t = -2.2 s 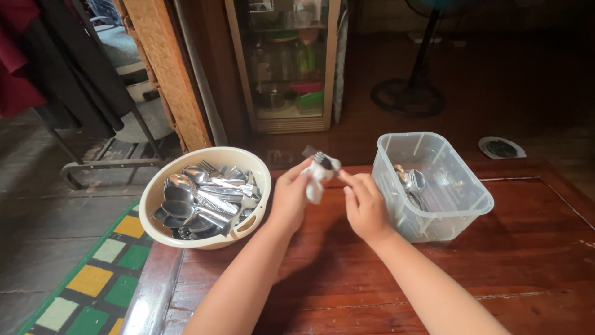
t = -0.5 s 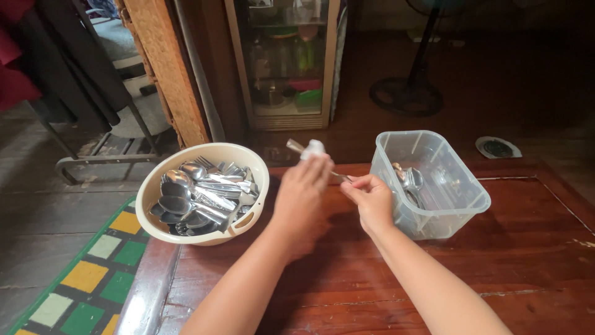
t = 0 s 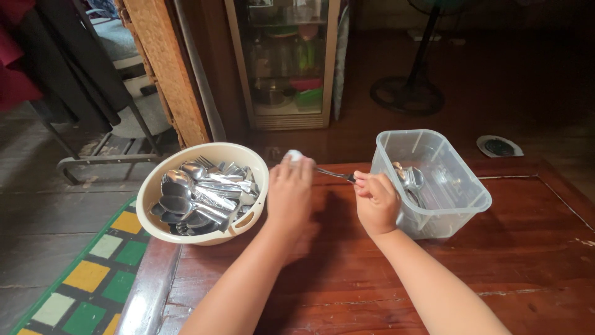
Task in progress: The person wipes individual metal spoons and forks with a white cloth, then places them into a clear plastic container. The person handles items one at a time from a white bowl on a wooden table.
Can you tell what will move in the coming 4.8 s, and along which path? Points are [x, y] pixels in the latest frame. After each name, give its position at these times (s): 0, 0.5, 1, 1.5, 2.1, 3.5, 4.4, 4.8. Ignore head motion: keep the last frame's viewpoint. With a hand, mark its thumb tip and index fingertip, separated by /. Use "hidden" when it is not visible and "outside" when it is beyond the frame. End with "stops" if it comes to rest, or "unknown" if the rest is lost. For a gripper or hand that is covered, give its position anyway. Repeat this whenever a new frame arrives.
white cloth: [294, 155] [288, 158] [316, 198] [345, 240] [304, 154] [305, 154] [305, 153] [305, 160]
metal fork: [330, 173] [329, 177] [329, 173] [338, 185] [328, 189] [328, 195] stops
left hand: [309, 176]/[314, 160] [307, 170]/[308, 159] [301, 178]/[304, 171] [349, 226]/[341, 225] [309, 192]/[317, 166] [310, 184]/[321, 167] [308, 189]/[317, 163] [308, 185]/[317, 172]
right hand: [354, 179]/[360, 196] [351, 181]/[356, 199] [352, 175]/[368, 180] [338, 186]/[334, 176] [335, 192]/[328, 187] [334, 200]/[324, 188] [334, 201]/[325, 188] [332, 204]/[321, 191]

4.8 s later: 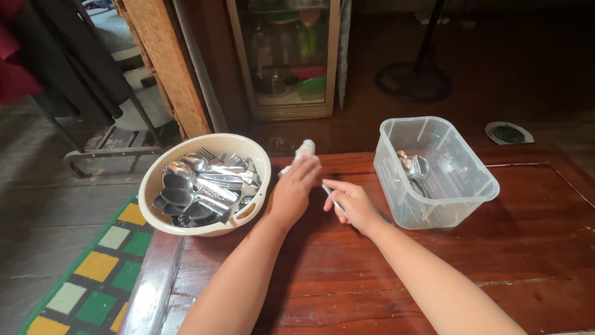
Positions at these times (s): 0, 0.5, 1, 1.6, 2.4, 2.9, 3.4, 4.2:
white cloth: [305, 151] [318, 155] [310, 156] [314, 161] [352, 157] [339, 159] [177, 174] [172, 181]
metal fork: [327, 191] [333, 192] [328, 192] [336, 172] [411, 125] [414, 178] hidden hidden
left hand: [308, 177]/[317, 164] [320, 188]/[328, 163] [314, 175]/[320, 169] [305, 171]/[305, 143] [353, 154]/[348, 138] [332, 159]/[342, 135] [167, 174]/[173, 152] [164, 177]/[162, 169]
right hand: [332, 195]/[322, 183] [335, 192]/[324, 181] [333, 196]/[322, 183] [342, 182]/[335, 168] [408, 138]/[407, 130] [415, 182]/[425, 181] [262, 162]/[254, 155] [209, 179]/[209, 178]

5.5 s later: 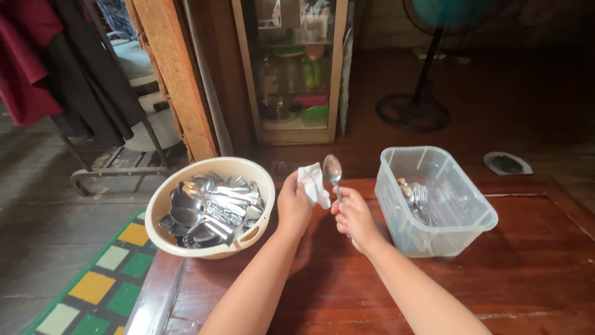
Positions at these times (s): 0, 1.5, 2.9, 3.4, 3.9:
white cloth: [313, 183] [325, 195] [309, 181] [326, 183] [315, 178]
metal spoon: [337, 189] [335, 207] [337, 198] [332, 200] [330, 201]
left hand: [300, 182]/[302, 170] [325, 194]/[318, 191] [325, 196]/[332, 193] [322, 182]/[313, 166] [316, 183]/[310, 176]
right hand: [339, 206]/[334, 190] [340, 217]/[331, 210] [347, 208]/[343, 204] [336, 213]/[332, 204] [335, 214]/[331, 207]

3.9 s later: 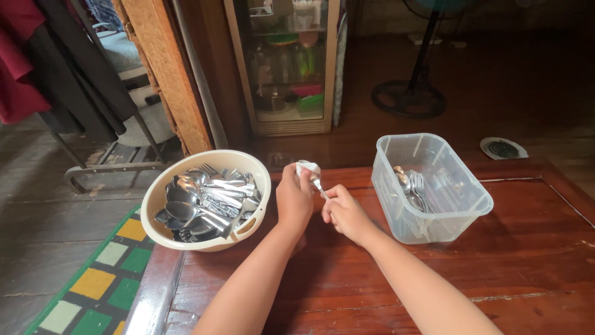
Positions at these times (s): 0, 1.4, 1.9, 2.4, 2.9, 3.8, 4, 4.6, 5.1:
white cloth: [307, 168] [313, 164] [320, 174] [322, 171] [300, 162] [334, 234] [303, 150] [305, 160] [306, 170]
metal spoon: [322, 191] [324, 174] [307, 177] [307, 173] [329, 181] [354, 168] [333, 178] [323, 190] [325, 179]
left hand: [308, 173]/[301, 167] [317, 181]/[319, 162] [328, 189]/[330, 183] [324, 186]/[331, 177] [308, 177]/[312, 168] [334, 230]/[332, 230] [315, 178]/[322, 159] [311, 184]/[317, 176] [309, 181]/[307, 167]
right hand: [327, 204]/[323, 197] [341, 180]/[343, 164] [340, 188]/[339, 198] [340, 187]/[342, 195] [344, 178]/[350, 182] [352, 173]/[344, 169] [337, 187]/[328, 179] [331, 196]/[322, 186] [333, 191]/[332, 186]

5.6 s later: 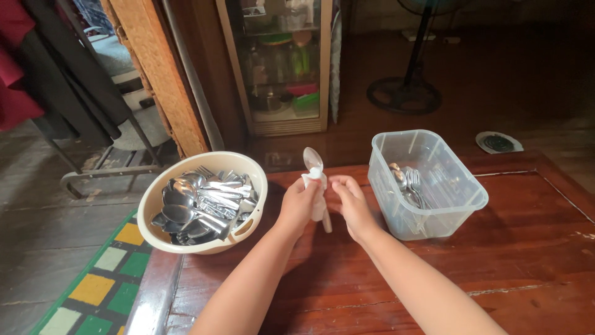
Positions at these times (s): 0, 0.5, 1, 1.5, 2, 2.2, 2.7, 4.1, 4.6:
white cloth: [315, 189] [324, 191] [355, 200] [375, 179] [262, 168] [198, 190] [174, 213] [305, 183] [315, 179]
metal spoon: [318, 184] [326, 161] [416, 123] [407, 191] hidden hidden hidden hidden hidden
metal spoon: hidden hidden hidden hidden hidden hidden [209, 205] [323, 187] [323, 198]
left hand: [318, 183]/[319, 185] [333, 190]/[331, 192] [365, 196]/[361, 198] [384, 167]/[369, 156] [258, 175]/[270, 160] [193, 191]/[195, 186] [172, 206]/[172, 204] [299, 179]/[297, 177] [308, 177]/[303, 173]
right hand: [333, 181]/[330, 180] [329, 152]/[327, 152] [412, 129]/[413, 127] [414, 204]/[413, 189] [351, 156]/[347, 143] [274, 180]/[268, 175] [215, 201]/[213, 193] [328, 208]/[323, 197] [324, 211]/[320, 202]

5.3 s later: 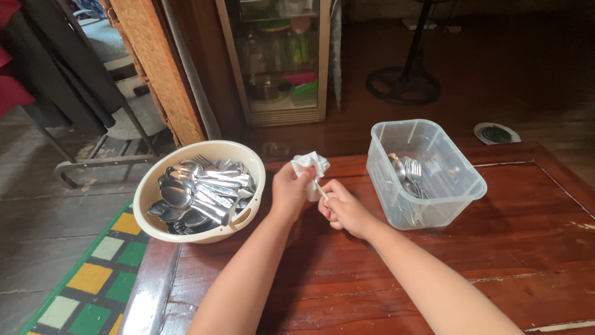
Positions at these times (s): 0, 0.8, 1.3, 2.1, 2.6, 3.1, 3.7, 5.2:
white cloth: [311, 169] [308, 166] [318, 174] [320, 185] [311, 169] [297, 149] [300, 154] [316, 170]
metal spoon: [320, 189] [322, 188] [331, 183] [330, 185] [322, 182] [311, 157] [310, 164] [316, 171]
left hand: [311, 173]/[309, 167] [307, 165]/[304, 172] [310, 180]/[318, 165] [311, 185]/[318, 177] [312, 167]/[315, 165] [314, 162]/[320, 152] [310, 168]/[311, 170] [310, 174]/[310, 176]
right hand: [325, 203]/[319, 194] [328, 200]/[322, 192] [339, 193]/[335, 190] [336, 190]/[338, 190] [325, 185]/[320, 184] [350, 161]/[340, 153] [327, 184]/[329, 168] [338, 170]/[337, 170]

